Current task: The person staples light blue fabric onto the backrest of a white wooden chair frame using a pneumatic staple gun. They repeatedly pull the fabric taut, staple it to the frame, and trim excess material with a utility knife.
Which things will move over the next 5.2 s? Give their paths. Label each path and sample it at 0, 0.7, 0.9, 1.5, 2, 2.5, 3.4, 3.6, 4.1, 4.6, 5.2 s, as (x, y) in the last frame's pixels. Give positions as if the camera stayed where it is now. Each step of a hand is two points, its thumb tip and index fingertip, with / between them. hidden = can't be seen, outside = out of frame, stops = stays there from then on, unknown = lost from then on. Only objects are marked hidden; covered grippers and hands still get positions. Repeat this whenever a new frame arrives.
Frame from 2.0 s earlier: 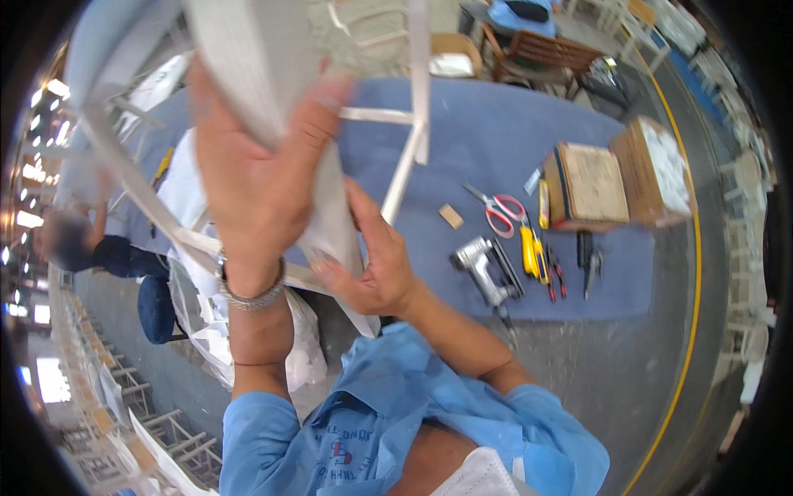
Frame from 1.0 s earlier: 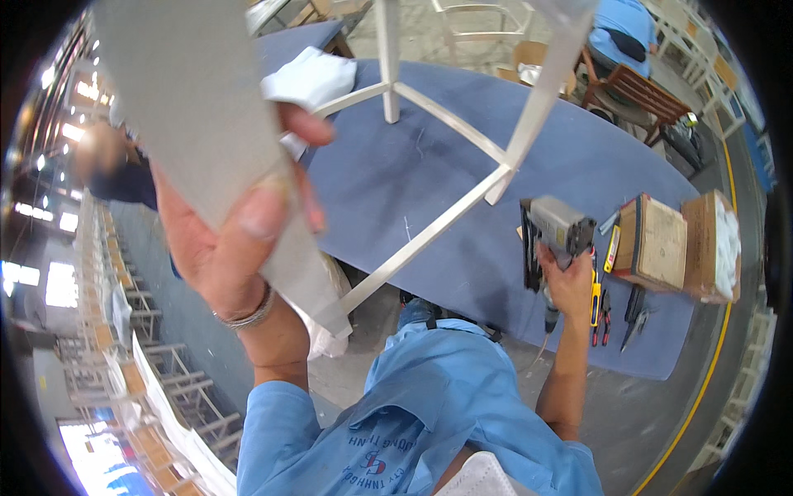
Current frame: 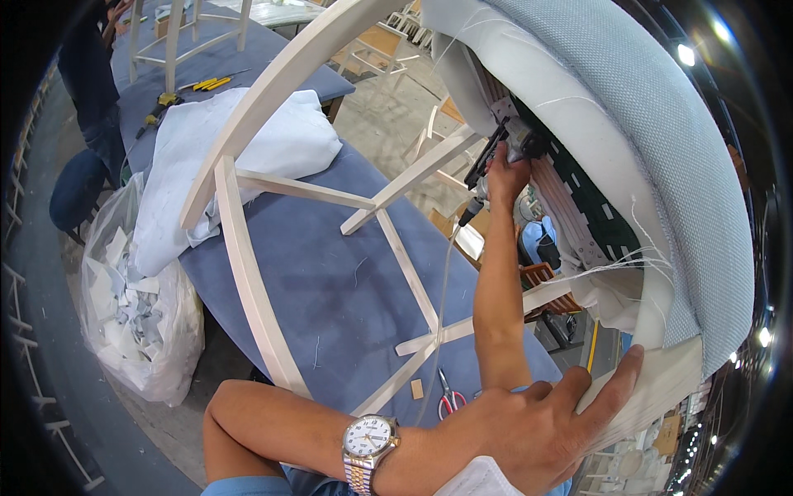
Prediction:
white wooden chair with light blue upholstery: (558, 186) (549, 186) (538, 181) (640, 315) (520, 310) (420, 289) (398, 299) (411, 304) (529, 211) (517, 145) (530, 151)
silver and black pneumatic staple gun: (506, 151) (505, 158) (509, 221) (418, 424) (416, 436) stops
yellow and blue handled screwdriver: (464, 449) (464, 449) (464, 449) (464, 449) (464, 449) (464, 449) (464, 449) (464, 449) (464, 449) (459, 441) (514, 428)
left hand: (576, 445)/(636, 356) (576, 431)/(628, 335) (596, 407)/(643, 310) (558, 436)/(603, 335) (371, 494)/(290, 451) (190, 417)/(170, 394) (254, 175)/(262, 171) (247, 183)/(249, 190) (312, 34)/(319, 30) (381, 38)/(360, 47) (361, 45)/(340, 58)
right hand: (500, 142)/(503, 147) (496, 149)/(498, 158) (498, 217)/(500, 220) (415, 436)/(430, 429) (500, 358)/(501, 347) (578, 313)/(564, 282) (550, 452)/(539, 416) (545, 441)/(536, 411) (557, 345)/(571, 330) (445, 455)/(455, 453) (487, 431)/(494, 431)

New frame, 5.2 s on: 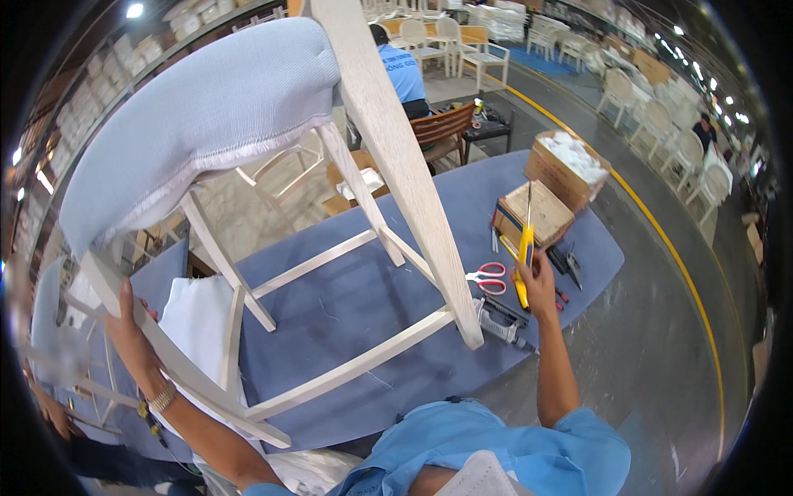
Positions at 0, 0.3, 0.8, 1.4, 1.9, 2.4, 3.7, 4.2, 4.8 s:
white wooden chair with light blue upholstery: (248, 143) (233, 171) (199, 199) (204, 146) (187, 158) (190, 152) (168, 191) (204, 169) (242, 137)
yellow and blue handled screwdriver: (527, 244) (509, 175) (498, 199) (203, 190) (213, 166) (170, 205) hidden hidden (228, 73)
left hand: (124, 279)/(133, 290) (131, 309)/(117, 301) (152, 99)/(149, 69) (194, 57)/(185, 62) (192, 94)/(173, 60) (189, 142)/(165, 59) (187, 154)/(164, 62) (207, 119)/(191, 45) (189, 112)/(190, 55)
right hand: (521, 268)/(525, 259) (483, 185)/(488, 179) (480, 186)/(488, 176) (272, 189)/(254, 137) (269, 152)/(253, 116) (229, 186)/(216, 156) (183, 161)/(212, 111) (290, 154)/(328, 132) (242, 69)/(230, 67)

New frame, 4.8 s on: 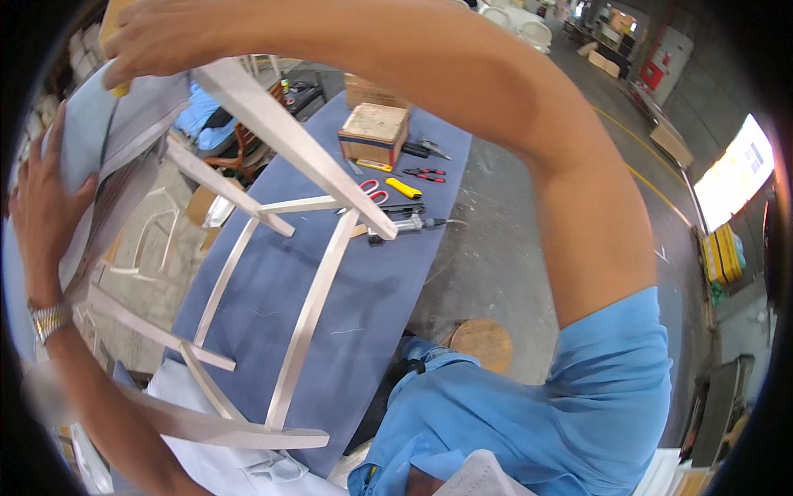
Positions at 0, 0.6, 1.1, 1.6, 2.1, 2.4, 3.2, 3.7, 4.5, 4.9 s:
white wooden chair with light blue upholstery: (118, 174) (121, 211) (127, 251) (195, 258) (198, 294) (198, 294) (198, 268) (200, 299) (152, 242) (244, 222)
silver and black pneumatic staple gun: (400, 223) (400, 223) (400, 223) (400, 223) (400, 223) (400, 223) (404, 212) (385, 202) (424, 173) (432, 185)
yellow and blue handled screwdriver: (118, 82) (442, 229) (417, 195) (414, 177) stops
right hand: (129, 73)/(114, 83) (450, 226)/(428, 221) (417, 201)/(419, 193) (348, 218)/(341, 185) (356, 242)/(348, 215) (360, 221)/(358, 193) (405, 207)/(390, 220) (386, 192)/(378, 202) (423, 182)/(405, 160) (395, 209)/(391, 189)

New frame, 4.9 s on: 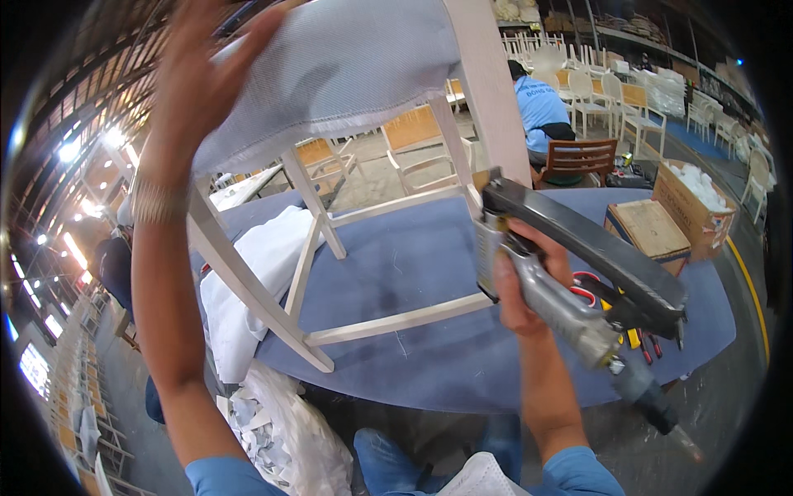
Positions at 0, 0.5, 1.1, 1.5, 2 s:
silver and black pneumatic staple gun: (570, 273) (532, 162) (500, 141) (494, 132) (495, 154)
left hand: (259, 28)/outside (442, 64)/outside (401, 61)/outside (377, 47)/outside (414, 50)/outside
right hand: (504, 261)/(513, 224) (454, 159)/(467, 123) (437, 137)/(448, 103) (434, 133)/(448, 108) (441, 152)/(452, 124)

